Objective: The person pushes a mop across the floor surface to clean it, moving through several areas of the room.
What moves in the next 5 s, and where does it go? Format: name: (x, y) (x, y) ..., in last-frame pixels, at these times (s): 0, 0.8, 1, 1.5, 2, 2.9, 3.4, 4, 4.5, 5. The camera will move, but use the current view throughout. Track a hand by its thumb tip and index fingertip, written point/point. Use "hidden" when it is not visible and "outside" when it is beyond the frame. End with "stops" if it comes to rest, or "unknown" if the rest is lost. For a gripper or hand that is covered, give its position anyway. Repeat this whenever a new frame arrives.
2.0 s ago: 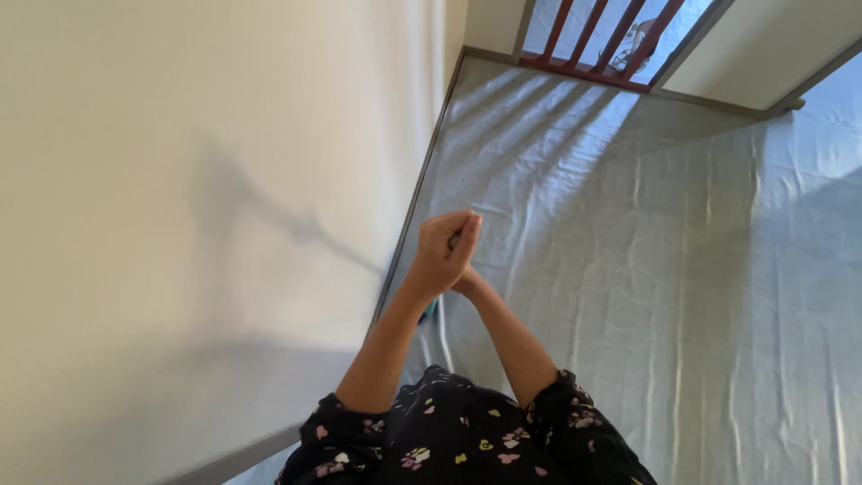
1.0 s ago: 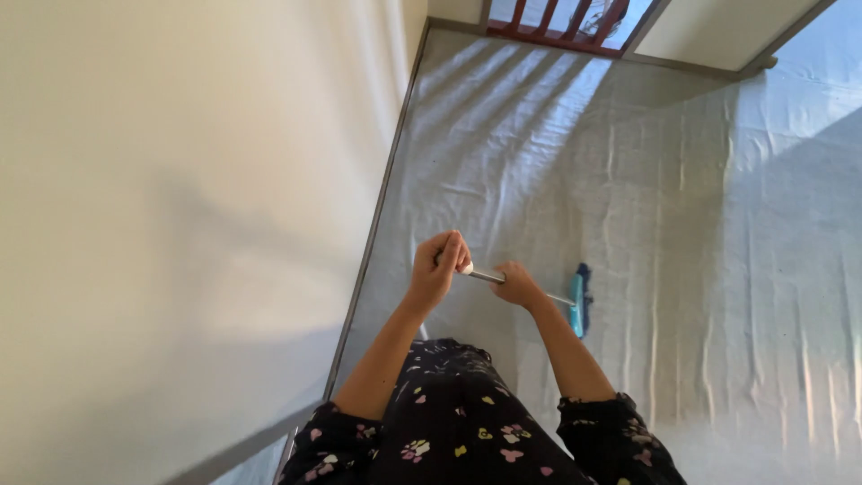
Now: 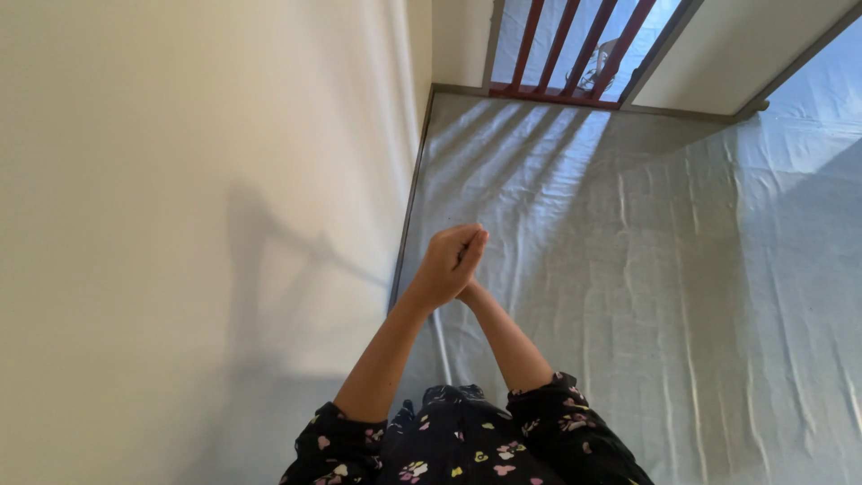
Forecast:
blue-headed mop with metal handle: (461, 253) (498, 320) (533, 324) (562, 297) (430, 240) (597, 284) (475, 144) (588, 168) (642, 173) (603, 147)
left hand: (483, 233)/(467, 253) (499, 240)/(490, 263) (478, 245)/(474, 268) (458, 226)/(454, 250) (505, 232)/(511, 225) (472, 207)/(478, 209) (542, 114)/(551, 110) (564, 100)/(569, 98) (572, 119)/(577, 121) (559, 53)/(568, 55)
right hand: (425, 269)/(428, 256) (477, 286)/(476, 281) (487, 293)/(492, 293) (480, 274)/(490, 263) (444, 237)/(444, 237) (505, 256)/(506, 256) (475, 169)/(468, 164) (534, 176)/(537, 180) (568, 181)/(565, 177) (537, 143)/(540, 146)

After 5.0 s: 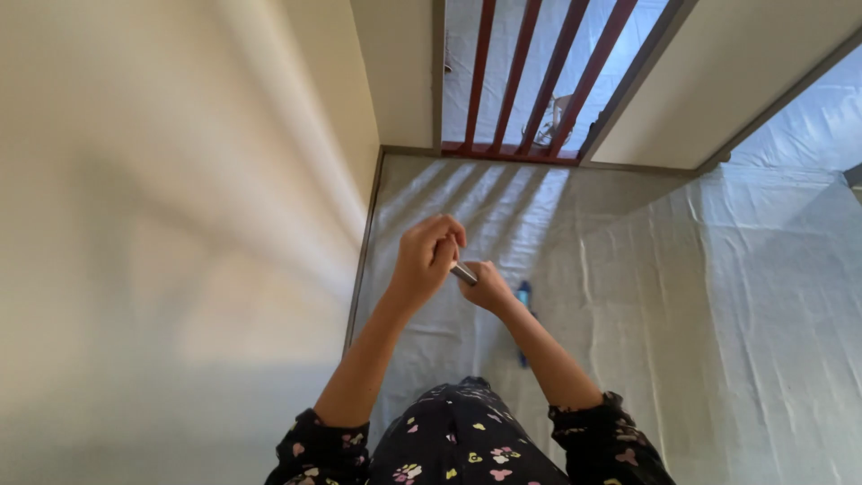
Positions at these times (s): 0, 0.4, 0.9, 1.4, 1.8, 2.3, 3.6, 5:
blue-headed mop with metal handle: (524, 315) (396, 325) (484, 325) (561, 298) (366, 228) (429, 221) (379, 201) hidden
left hand: (448, 237)/(458, 242) (457, 197)/(466, 192) (450, 209)/(456, 216) (424, 205)/(442, 207) (397, 127)/(413, 125) (379, 124)/(384, 134) (398, 125)/(400, 127) (442, 27)/(445, 26)
right hand: (461, 277)/(464, 279) (397, 250)/(394, 240) (445, 263)/(448, 264) (472, 257)/(473, 255) (383, 185)/(392, 170) (404, 204)/(411, 208) (396, 181)/(400, 178) (418, 97)/(412, 96)

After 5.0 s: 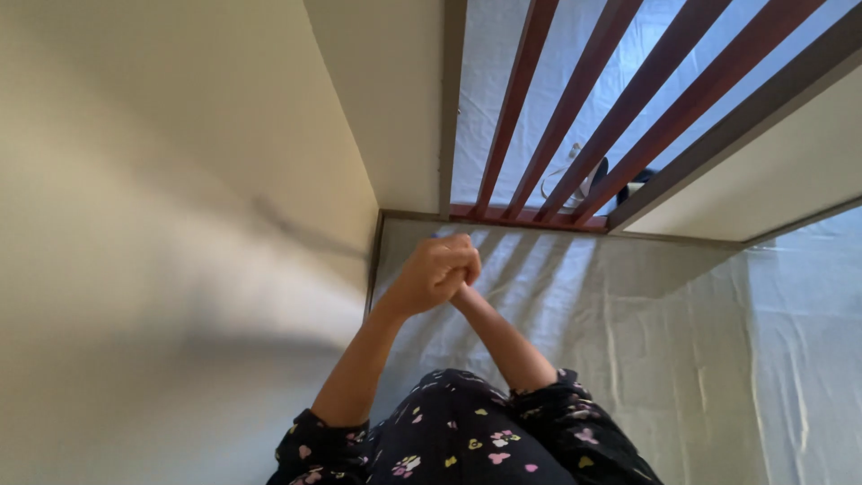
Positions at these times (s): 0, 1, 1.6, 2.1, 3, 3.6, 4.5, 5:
blue-headed mop with metal handle: hidden (535, 251) (443, 202) (527, 222) (399, 191) (651, 255) (563, 175) (684, 205)
left hand: (459, 269)/(465, 276) (455, 190)/(465, 196) (461, 127)/(468, 133) (505, 162)/(513, 167) (460, 110)/(462, 115) (508, 196)/(510, 206) (547, 139)/(551, 145) (692, 131)/(695, 137)
right hand: (424, 260)/(416, 257) (469, 242)/(468, 239) (432, 186)/(429, 176) (506, 215)/(509, 213) (411, 170)/(409, 160) (543, 245)/(547, 235) (514, 187)/(517, 182) (624, 190)/(632, 191)

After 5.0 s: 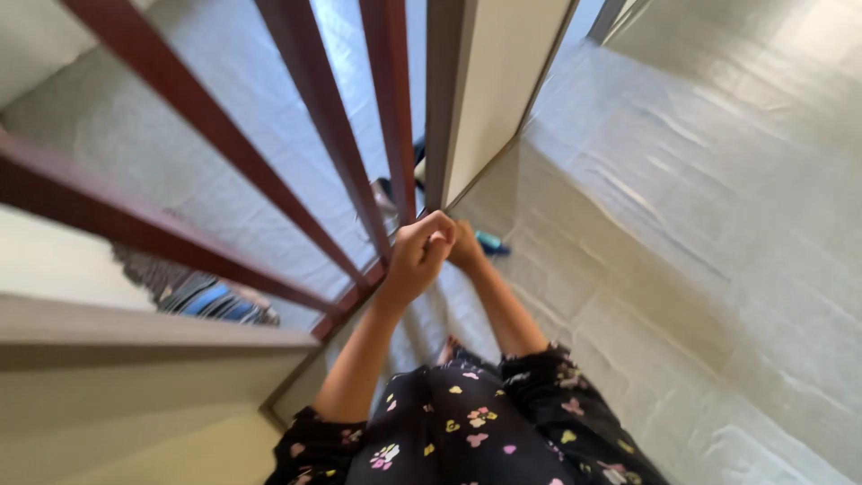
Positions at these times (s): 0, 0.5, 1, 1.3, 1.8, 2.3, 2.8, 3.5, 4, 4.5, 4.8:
blue-headed mop with metal handle: (485, 242) (452, 258) (531, 167) (554, 150) (494, 167) (610, 68) (565, 215) (616, 166) (655, 192) (575, 463) (607, 464)
left hand: (439, 235)/(447, 240) (496, 149)/(510, 159) (502, 199)/(507, 207) (508, 172)/(511, 179) (548, 79)/(553, 88) (522, 146)/(518, 151) (686, 65)/(643, 93) (581, 252)/(565, 246) (648, 231)/(625, 217) (637, 336)/(612, 332) (671, 379)/(641, 368)
right hand: (428, 238)/(434, 233) (432, 211)/(440, 182) (490, 204)/(494, 204) (504, 186)/(508, 184) (489, 137)/(492, 135) (528, 139)/(538, 137) (588, 170)/(588, 175) (578, 210)/(576, 215) (621, 206)/(618, 211) (576, 377)/(577, 379) (593, 391)/(601, 387)

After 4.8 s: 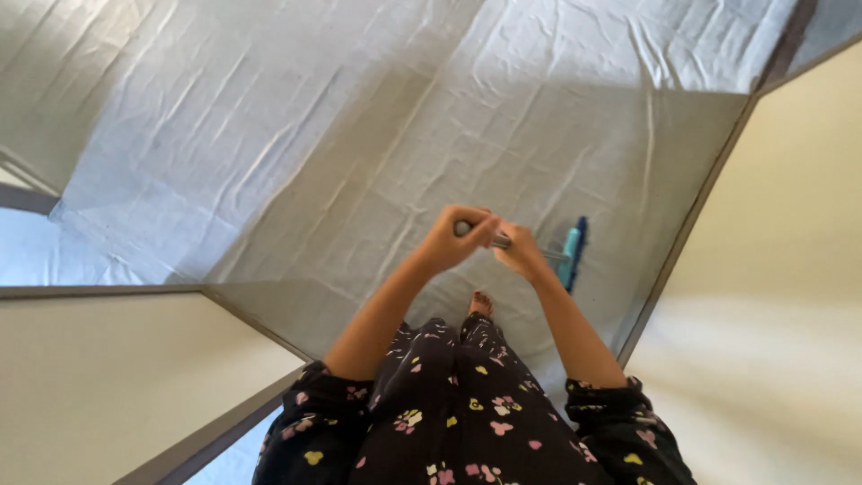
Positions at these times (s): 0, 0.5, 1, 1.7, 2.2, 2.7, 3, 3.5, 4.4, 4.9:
blue-headed mop with metal handle: (571, 256) (407, 149) (502, 100) (685, 172) (423, 24) outside (683, 10) (698, 21) outside outside
left hand: (497, 223)/(489, 245) (518, 187)/(500, 197) (669, 162)/(634, 171) (639, 96)/(622, 116) (562, 69)/(552, 77) outside outside outside outside outside
right hand: (495, 243)/(491, 235) (420, 172)/(418, 173) (504, 136)/(507, 137) (597, 159)/(589, 152) (453, 75)/(450, 74) outside (592, 47)/(599, 34) (608, 48)/(602, 38) outside (688, 5)/(688, 7)

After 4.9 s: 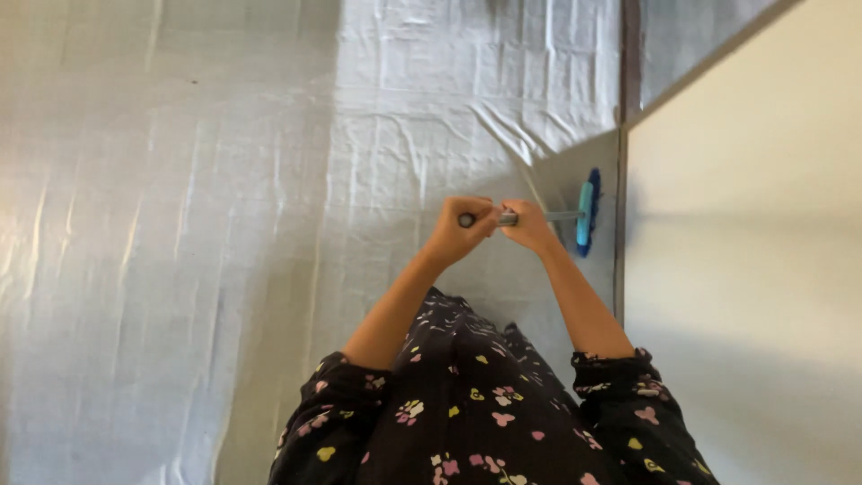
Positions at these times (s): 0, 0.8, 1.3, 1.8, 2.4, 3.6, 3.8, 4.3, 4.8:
blue-headed mop with metal handle: (586, 213) (194, 194) (362, 89) (635, 113) (373, 50) outside outside (300, 1) outside
left hand: (498, 212)/(481, 229) (372, 209)/(366, 214) (406, 114)/(363, 140) (548, 82)/(548, 95) (514, 15)/(503, 26) outside outside outside outside
right hand: (498, 214)/(500, 213) (282, 212)/(280, 208) (354, 132)/(361, 147) (540, 122)/(542, 123) (403, 80)/(402, 84) (493, 42)/(491, 38) (458, 19)/(449, 35) (355, 42)/(354, 48) outside

